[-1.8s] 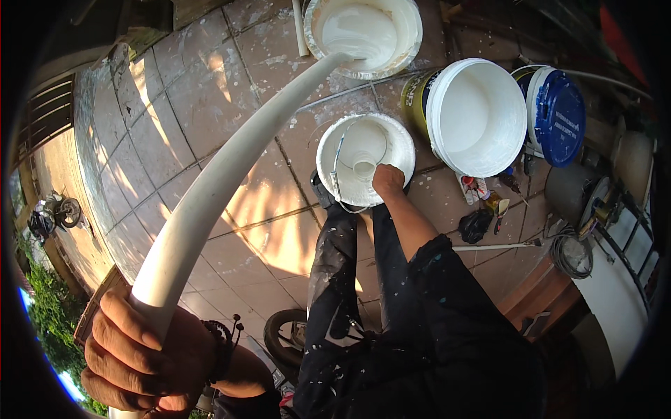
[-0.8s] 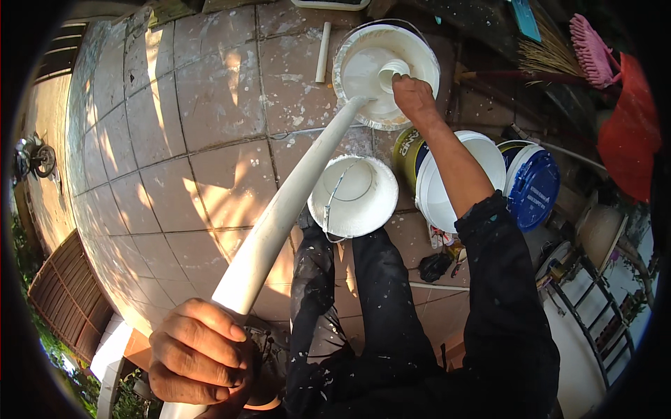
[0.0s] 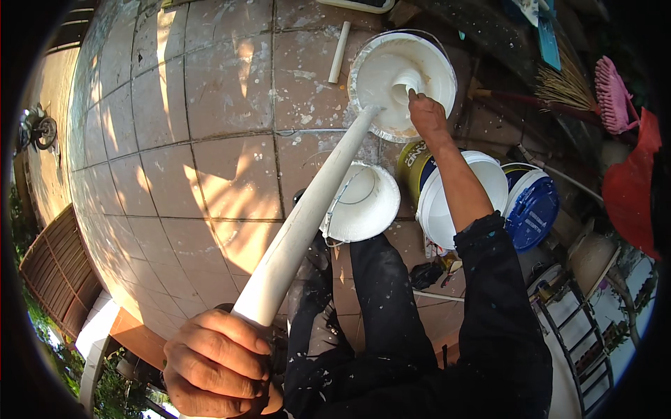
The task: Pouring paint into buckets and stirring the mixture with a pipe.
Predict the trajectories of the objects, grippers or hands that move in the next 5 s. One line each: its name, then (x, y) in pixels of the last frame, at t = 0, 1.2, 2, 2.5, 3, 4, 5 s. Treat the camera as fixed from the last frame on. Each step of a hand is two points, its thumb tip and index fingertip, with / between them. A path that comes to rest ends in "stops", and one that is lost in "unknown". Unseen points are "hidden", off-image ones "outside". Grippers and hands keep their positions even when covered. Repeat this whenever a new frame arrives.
long white PVC pipe with dark cap: (301, 225) (421, 295) (430, 285) (445, 273) (449, 286) (467, 288) (446, 293)
white plastic scoop with handle: (407, 86) (455, 193) (434, 216) (429, 213) (433, 207) (446, 201) (451, 197)
left hand: outside/(241, 407) (393, 381)/(367, 343) (395, 374)/(371, 344) (409, 379)/(379, 344) (423, 376)/(393, 348) (442, 378)/(409, 352) (414, 383)/(386, 356)
right hand: (415, 103)/(413, 96) (475, 200)/(474, 200) (445, 229)/(444, 234) (442, 231)/(443, 227) (452, 217)/(450, 207) (462, 215)/(457, 205) (461, 216)/(457, 208)

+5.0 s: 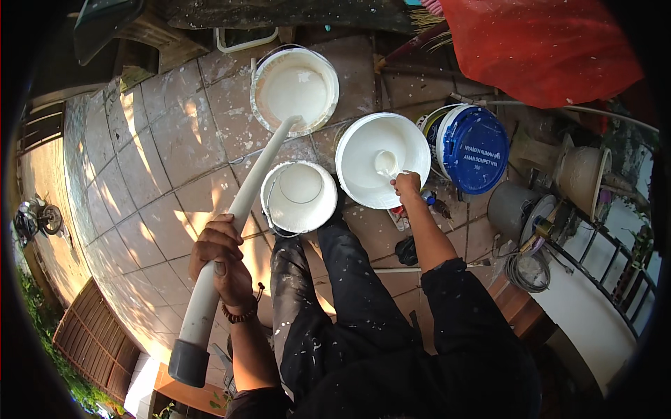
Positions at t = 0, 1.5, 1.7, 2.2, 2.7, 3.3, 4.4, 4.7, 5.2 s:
long white PVC pipe with dark cap: (243, 204) (247, 205) (246, 206) (249, 207) (241, 216) (235, 226) (228, 239) stops
white plastic scoop with handle: (386, 164) (392, 163) (382, 172) (393, 158) (410, 134) (426, 129) (425, 134) (424, 129) (424, 129)
left hand: (220, 263)/(229, 259) (228, 265)/(238, 256) (230, 264)/(238, 255) (233, 265)/(237, 261) (225, 252)/(231, 246) (215, 258)/(219, 251) (218, 275)/(221, 263) (217, 283)/(219, 268) (216, 294)/(215, 276)
right hand: (401, 177)/(396, 172) (406, 177)/(401, 177) (402, 179)/(398, 178) (405, 176)/(407, 164) (418, 177)/(426, 158) (424, 185)/(446, 166) (436, 172)/(453, 154) (433, 167)/(450, 151) (421, 168)/(439, 160)

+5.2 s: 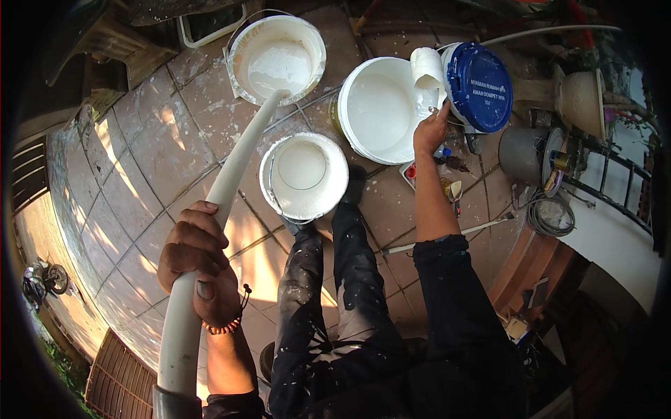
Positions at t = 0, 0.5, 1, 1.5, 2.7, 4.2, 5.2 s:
long white PVC pipe with dark cap: (224, 189) (231, 181) (228, 180) (231, 179) (226, 179) (224, 195) (196, 238)
white plastic scoop with handle: (427, 71) (428, 74) (423, 76) (421, 77) (415, 83) (355, 54) (279, 68)
left hand: (208, 287)/(210, 265) (205, 295)/(212, 273) (205, 299)/(214, 276) (205, 298)/(215, 278) (207, 272)/(216, 260) (227, 264)/(237, 258) (236, 334)/(244, 322)
right hand: (435, 114)/(451, 101) (430, 113)/(441, 101) (427, 119)/(437, 99) (425, 121)/(436, 101) (421, 126)/(428, 120) (386, 41)/(388, 38) (385, 207)/(395, 170)

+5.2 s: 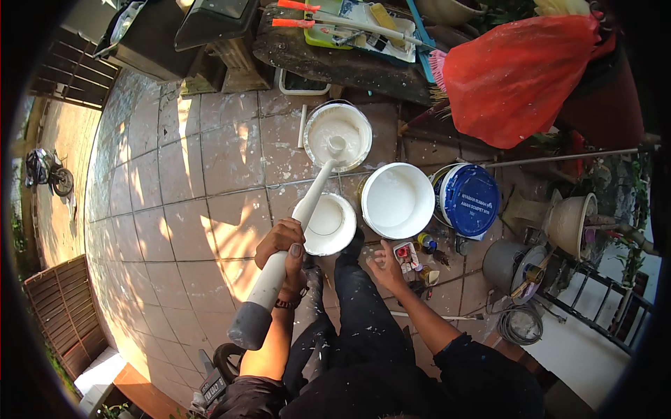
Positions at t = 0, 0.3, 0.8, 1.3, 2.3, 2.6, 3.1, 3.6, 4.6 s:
long white PVC pipe with dark cap: (302, 213) (299, 227) (263, 223) (391, 398) (449, 254) (446, 249) (441, 247) (433, 246) (441, 240)
left hand: (300, 244)/(296, 249) (298, 252)/(291, 258) (269, 212)/(274, 225) (475, 370)/(395, 385) (443, 255)/(446, 244) (450, 257)/(454, 247) (439, 260)/(444, 251) (437, 266)/(440, 258) (435, 265)/(437, 255)
right hand: (367, 259)/(383, 239) (379, 285)/(395, 268) (391, 304)/(409, 285) (441, 300)/(466, 269) (458, 292)/(468, 262) (458, 276)/(462, 271) (453, 280)/(456, 269) (450, 298)/(456, 271) (463, 277)/(467, 287)

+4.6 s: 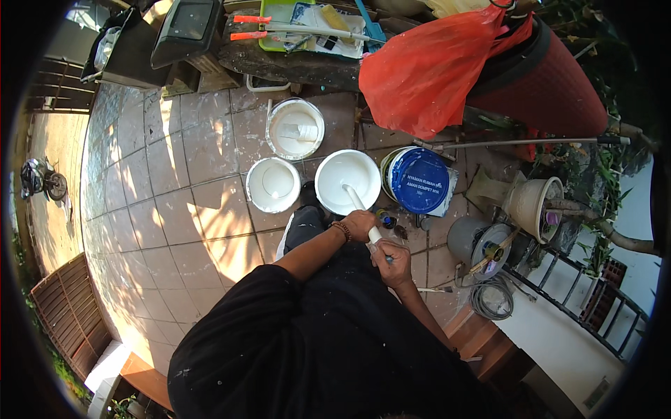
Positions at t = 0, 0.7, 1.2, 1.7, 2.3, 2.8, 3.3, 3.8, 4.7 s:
long white PVC pipe with dark cap: (366, 218) (367, 215) (350, 215) (366, 208) (367, 216) (370, 215) (380, 195) (372, 175) (359, 198)
left hand: (370, 239)/(373, 230) (370, 234)/(374, 226) (357, 234)/(358, 226) (372, 223)/(373, 216) (377, 228)/(375, 221) (365, 208)/(361, 203) (355, 195)/(339, 169) (287, 190)/(274, 178) (292, 165)/(281, 168)
right hand: (370, 249)/(376, 257) (354, 242)/(363, 256) (358, 241)/(361, 257) (355, 244)/(366, 255) (374, 226)/(377, 246) (376, 208)/(369, 222) (390, 167)/(386, 175) (405, 146)/(399, 147) (388, 198)/(387, 185)

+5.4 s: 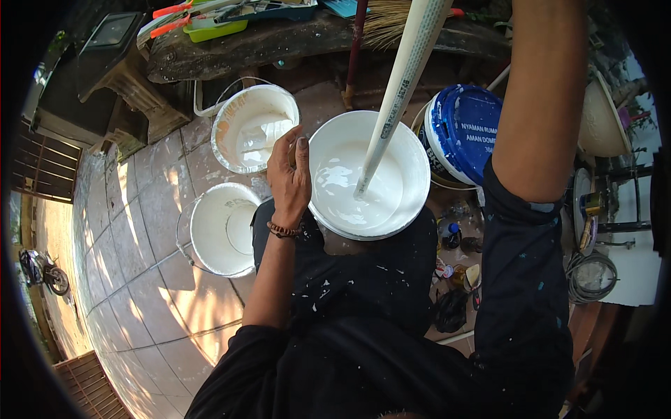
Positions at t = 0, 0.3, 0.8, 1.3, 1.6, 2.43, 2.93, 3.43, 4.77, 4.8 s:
long white PVC pipe with dark cap: (404, 82) (402, 87) (400, 103) (424, 114) (411, 118) (430, 138) (410, 139) (441, 170) stops
left hand: (305, 141)/(302, 130) (348, 143)/(340, 112) (414, 137)/(403, 149) (429, 123)/(413, 123) (412, 131)/(401, 133) (425, 160)/(411, 167) (394, 155)/(384, 154) (425, 184)/(407, 191) (413, 194)/(399, 196) (413, 193)/(399, 195)

